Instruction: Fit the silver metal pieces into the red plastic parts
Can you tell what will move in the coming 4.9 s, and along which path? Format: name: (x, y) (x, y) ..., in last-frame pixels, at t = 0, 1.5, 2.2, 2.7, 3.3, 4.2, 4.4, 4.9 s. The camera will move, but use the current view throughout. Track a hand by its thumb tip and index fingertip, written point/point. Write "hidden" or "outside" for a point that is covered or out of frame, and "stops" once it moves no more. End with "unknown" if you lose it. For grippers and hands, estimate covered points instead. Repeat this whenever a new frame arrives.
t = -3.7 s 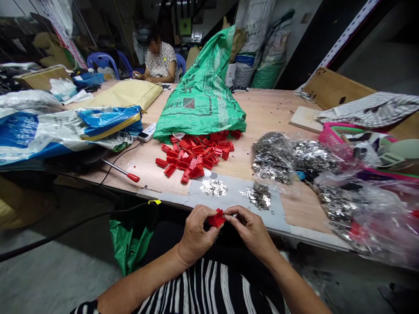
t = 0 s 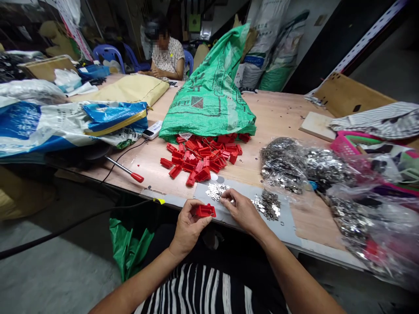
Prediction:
red plastic part: (205, 211) (214, 233) (189, 204) (194, 203) (206, 204) (208, 208) (209, 210) (205, 206)
small thin screwdriver: (230, 201) (236, 225) hidden hidden hidden hidden hidden (223, 208)
small silver metal piece: hidden hidden (209, 192) (210, 194) (212, 211) (214, 215) (214, 216) hidden
left hand: (211, 216)/(204, 206) (221, 243)/(215, 226) (196, 207)/(190, 198) (197, 205)/(192, 191) (208, 207)/(208, 190) (213, 213)/(211, 195) stops
right hand: (222, 199)/(222, 199) (226, 235)/(219, 227) (212, 194)/(210, 194) (212, 195)/(210, 194) (214, 210)/(212, 213) (219, 216)/(214, 219) (220, 216)/(214, 219) (223, 210)/(216, 201)

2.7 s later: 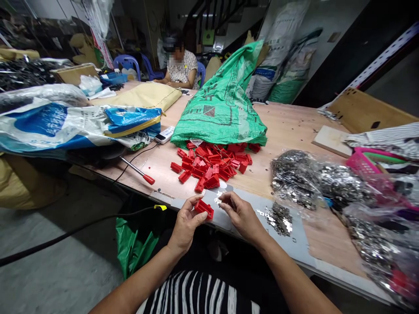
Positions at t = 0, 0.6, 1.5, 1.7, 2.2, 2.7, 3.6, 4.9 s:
red plastic part: (204, 209) (216, 212) (218, 216) (218, 218) (214, 214) (214, 214) (211, 214) (205, 215)
small thin screwdriver: hidden hidden hidden hidden (233, 217) (224, 219) (232, 218) hidden
small silver metal piece: (219, 201) (222, 219) (224, 224) (224, 225) hidden hidden hidden hidden
left hand: (207, 212)/(202, 197) (218, 215)/(218, 198) (223, 221)/(220, 203) (222, 220)/(220, 204) (221, 222)/(218, 204) (219, 220)/(223, 208) (219, 221)/(218, 208) (201, 206)/(203, 208)
right hand: (221, 203)/(220, 202) (225, 219)/(222, 222) (229, 225)/(224, 228) (229, 226)/(223, 228) (233, 220)/(225, 210) (228, 221)/(222, 219) (232, 219)/(225, 216) (214, 215)/(207, 207)

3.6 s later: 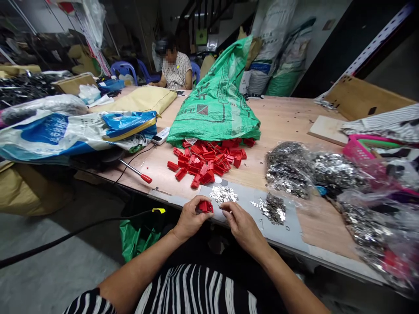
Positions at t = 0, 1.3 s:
left hand: (213, 214)/(212, 202) (195, 200)/(197, 202)
right hand: (225, 211)/(219, 209) (207, 208)/(201, 202)

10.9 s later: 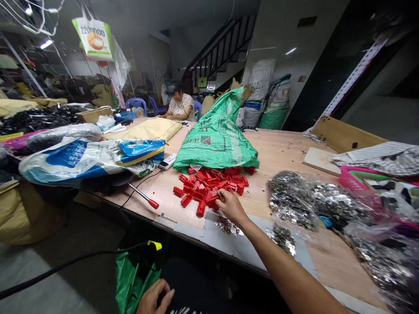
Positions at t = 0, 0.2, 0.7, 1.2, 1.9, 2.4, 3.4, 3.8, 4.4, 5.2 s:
red plastic part: (215, 201) (216, 211) (220, 252) (220, 249) (220, 261) (224, 263) (227, 270) (233, 276) (221, 252) (217, 245)
small thin screwdriver: hidden hidden hidden hidden hidden hidden hidden (248, 261) (250, 233) hidden
small silver metal piece: hidden hidden hidden (261, 233) (229, 250) (228, 252) hidden hidden hidden hidden
right hand: (217, 201)/(216, 200) (219, 209)/(220, 211) (249, 248)/(247, 246) (265, 236)/(264, 238) (236, 251)/(232, 252) (235, 255)/(228, 258) (235, 256)/(237, 259) (239, 266)/(245, 268) (245, 240)/(246, 241) (245, 232)/(243, 231)

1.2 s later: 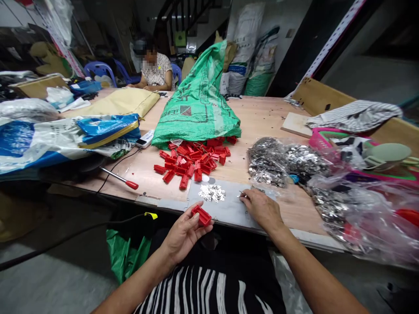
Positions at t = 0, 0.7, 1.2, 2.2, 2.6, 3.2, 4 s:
red plastic part: (202, 216) (201, 226) (204, 228) (208, 233) (213, 236) (203, 219) (199, 214)
small thin screwdriver: hidden hidden hidden hidden (227, 222) (230, 197) hidden
small silver metal piece: (240, 196) (209, 216) (208, 219) hidden hidden hidden hidden
left hand: (199, 215)/(201, 202) (198, 215)/(207, 212) (201, 215)/(210, 217) (205, 218)/(211, 208) (211, 221)/(218, 217) (207, 224)/(206, 210) (200, 214)/(198, 197)
right hand: (243, 198)/(242, 200) (215, 216)/(212, 217) (214, 220)/(208, 223) (214, 221)/(217, 222) (219, 227)/(224, 228) (225, 204)/(226, 205) (226, 198)/(224, 197)

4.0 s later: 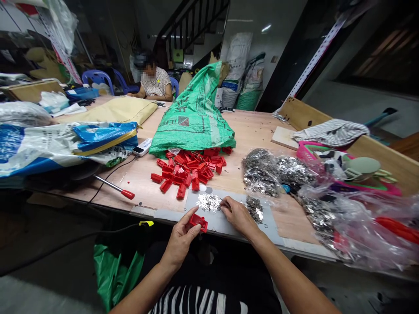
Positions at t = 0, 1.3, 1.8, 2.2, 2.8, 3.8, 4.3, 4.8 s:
red plastic part: (198, 223) (204, 220) (203, 216) (203, 216) (203, 218) (195, 214) (199, 222) (203, 228)
small thin screwdriver: hidden (222, 217) (215, 224) (215, 223) (216, 225) (222, 218) hidden hidden
left hand: (200, 224)/(197, 205) (209, 226)/(208, 209) (208, 224)/(211, 209) (208, 223)/(212, 208) (207, 224)/(210, 214) (203, 220)/(201, 209) (195, 214)/(198, 216) (198, 217)/(199, 221)
right hand: (224, 207)/(222, 206) (221, 220)/(213, 214) (218, 224)/(212, 224) (218, 225)/(212, 224) (216, 225)/(211, 225) (220, 219)/(213, 214) (211, 225)/(202, 212) (213, 218)/(209, 228)

